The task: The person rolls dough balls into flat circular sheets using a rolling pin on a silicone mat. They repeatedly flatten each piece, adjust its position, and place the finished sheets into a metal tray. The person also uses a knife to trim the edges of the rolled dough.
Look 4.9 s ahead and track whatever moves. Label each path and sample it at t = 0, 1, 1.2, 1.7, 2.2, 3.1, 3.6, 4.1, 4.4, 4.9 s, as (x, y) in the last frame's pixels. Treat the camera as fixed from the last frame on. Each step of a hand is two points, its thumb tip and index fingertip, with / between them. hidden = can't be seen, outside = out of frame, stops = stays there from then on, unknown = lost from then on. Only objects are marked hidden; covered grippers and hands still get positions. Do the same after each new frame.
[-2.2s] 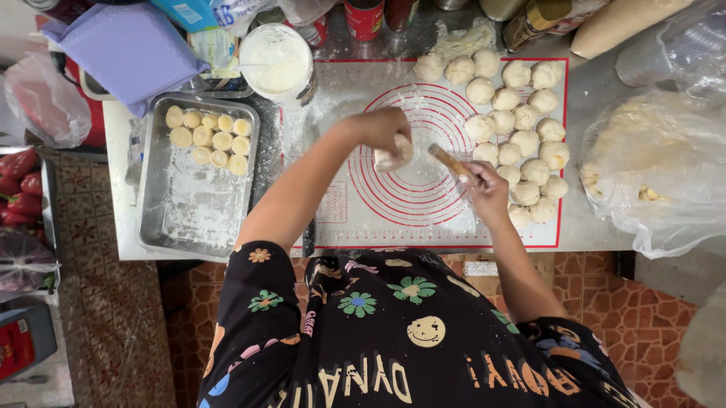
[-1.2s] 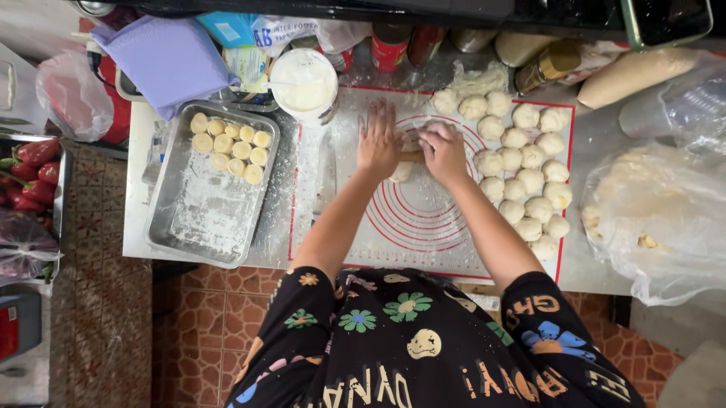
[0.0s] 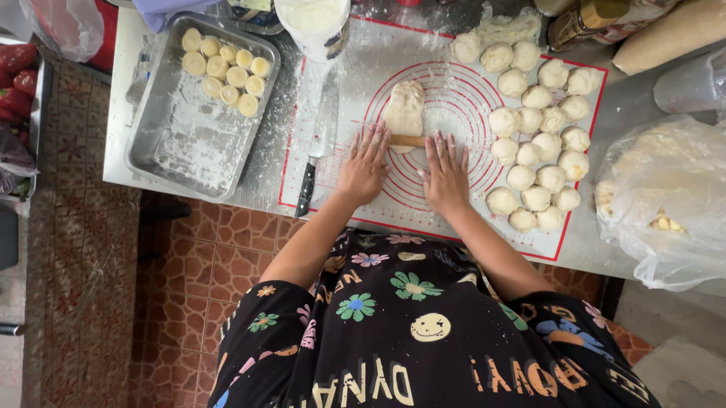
small wooden rolling pin: (406, 141) (402, 129) (400, 132) (399, 155) (401, 166) (404, 119) (399, 134) (397, 167) (400, 170) (397, 198)
oblong piece of dough: (404, 116) (401, 125) (401, 120) (403, 122) (403, 131) (403, 129) (399, 132) stops
left hand: (390, 167)/(385, 130) (395, 97)/(386, 65) (393, 121)/(383, 84) (381, 180)/(379, 146) (392, 138)/(378, 101) (388, 110)/(385, 93) (395, 119)/(380, 81) (378, 195)/(379, 161) (386, 146)/(381, 114) (369, 199)/(379, 183)
right hand: (421, 173)/(430, 139) (419, 106)/(424, 82) (410, 127)/(431, 93) (411, 192)/(422, 156) (413, 142)/(429, 108) (424, 120)/(420, 103) (406, 121)/(430, 87) (407, 204)/(416, 168) (415, 149)/(417, 119) (415, 200)/(408, 186)

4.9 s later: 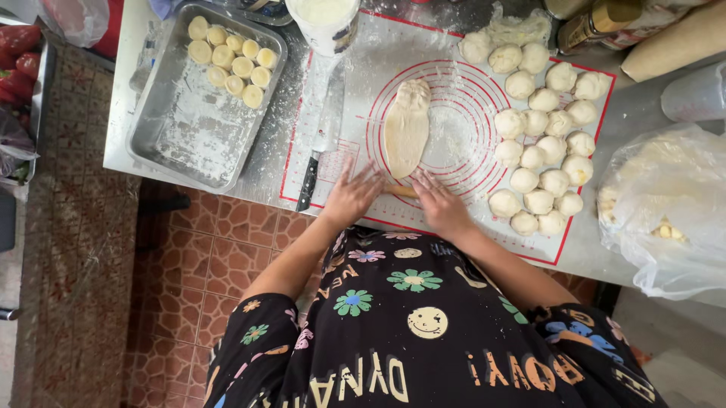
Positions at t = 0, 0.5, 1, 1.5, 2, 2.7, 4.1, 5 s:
small wooden rolling pin: (403, 190) (416, 113) (406, 133) (405, 177) (412, 189) (416, 190) (405, 149) (409, 108)
oblong piece of dough: (407, 128) (411, 130) (407, 132) (410, 137) (415, 150) (417, 146) (408, 125) (399, 116)
left hand: (374, 191)/(385, 175) (400, 100)/(400, 76) (403, 119)/(394, 80) (379, 195)/(390, 167) (391, 201)/(400, 182) (391, 201)/(397, 183) (395, 153)/(388, 115) (378, 113)/(386, 106)
right hand: (421, 194)/(415, 178) (433, 109)/(436, 96) (414, 128)/(445, 93) (421, 211)/(425, 173) (442, 199)/(429, 185) (435, 196)/(431, 185) (413, 159)/(432, 120) (433, 124)/(428, 107)

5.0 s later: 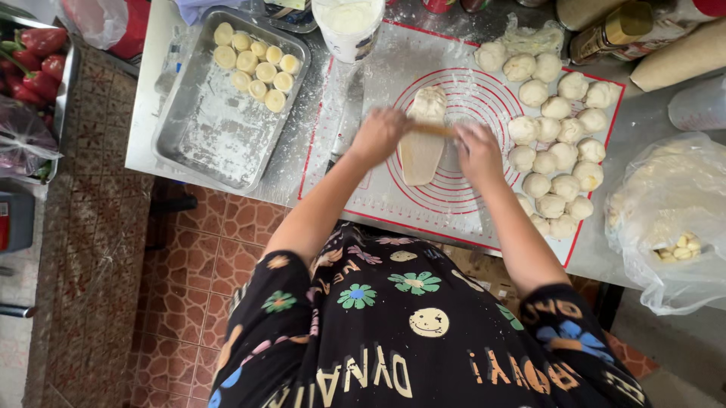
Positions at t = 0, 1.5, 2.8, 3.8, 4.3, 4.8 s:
small wooden rolling pin: (432, 129) (419, 194) (411, 145) (405, 185) (404, 202) (417, 216)
oblong piece of dough: (423, 137) (426, 153) (409, 156) (411, 141) (411, 150) (410, 152)
left hand: (401, 134)/(409, 126) (416, 195)/(409, 165) (402, 115)/(401, 82) (389, 180)/(391, 165) (396, 184)/(390, 146) (381, 223)/(377, 191)
right hand: (456, 145)/(452, 129) (435, 185)/(441, 153) (427, 119)/(432, 91) (426, 186)/(427, 161) (419, 192)/(439, 161) (440, 220)/(439, 201)

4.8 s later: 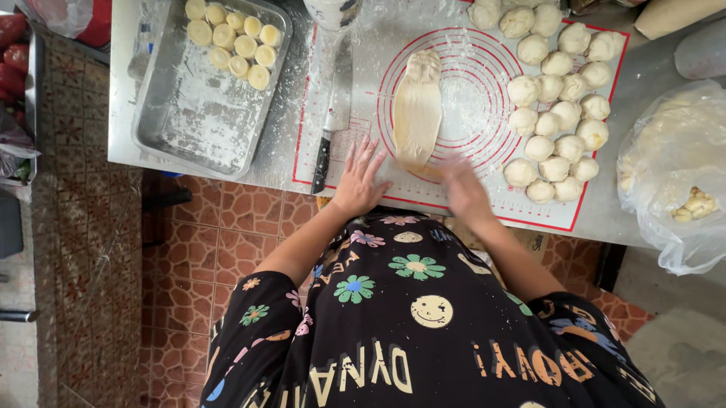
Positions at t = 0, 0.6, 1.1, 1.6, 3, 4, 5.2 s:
small wooden rolling pin: (429, 172) (500, 96) stops
oblong piece of dough: (417, 108) (413, 100) (414, 95) (417, 98) (417, 95) (419, 89) (418, 84)
left hand: (392, 185)/(385, 152) (404, 157)/(400, 151) (405, 151)/(404, 146) (408, 151)/(405, 143) (402, 132)/(403, 121) (403, 133)/(405, 121) (401, 111)/(401, 99)
right hand: (451, 178)/(449, 159) (413, 166)/(418, 159) (415, 154)/(418, 148) (419, 146)/(424, 140) (429, 134)/(433, 127) (428, 132)/(434, 126) (432, 114)/(438, 108)

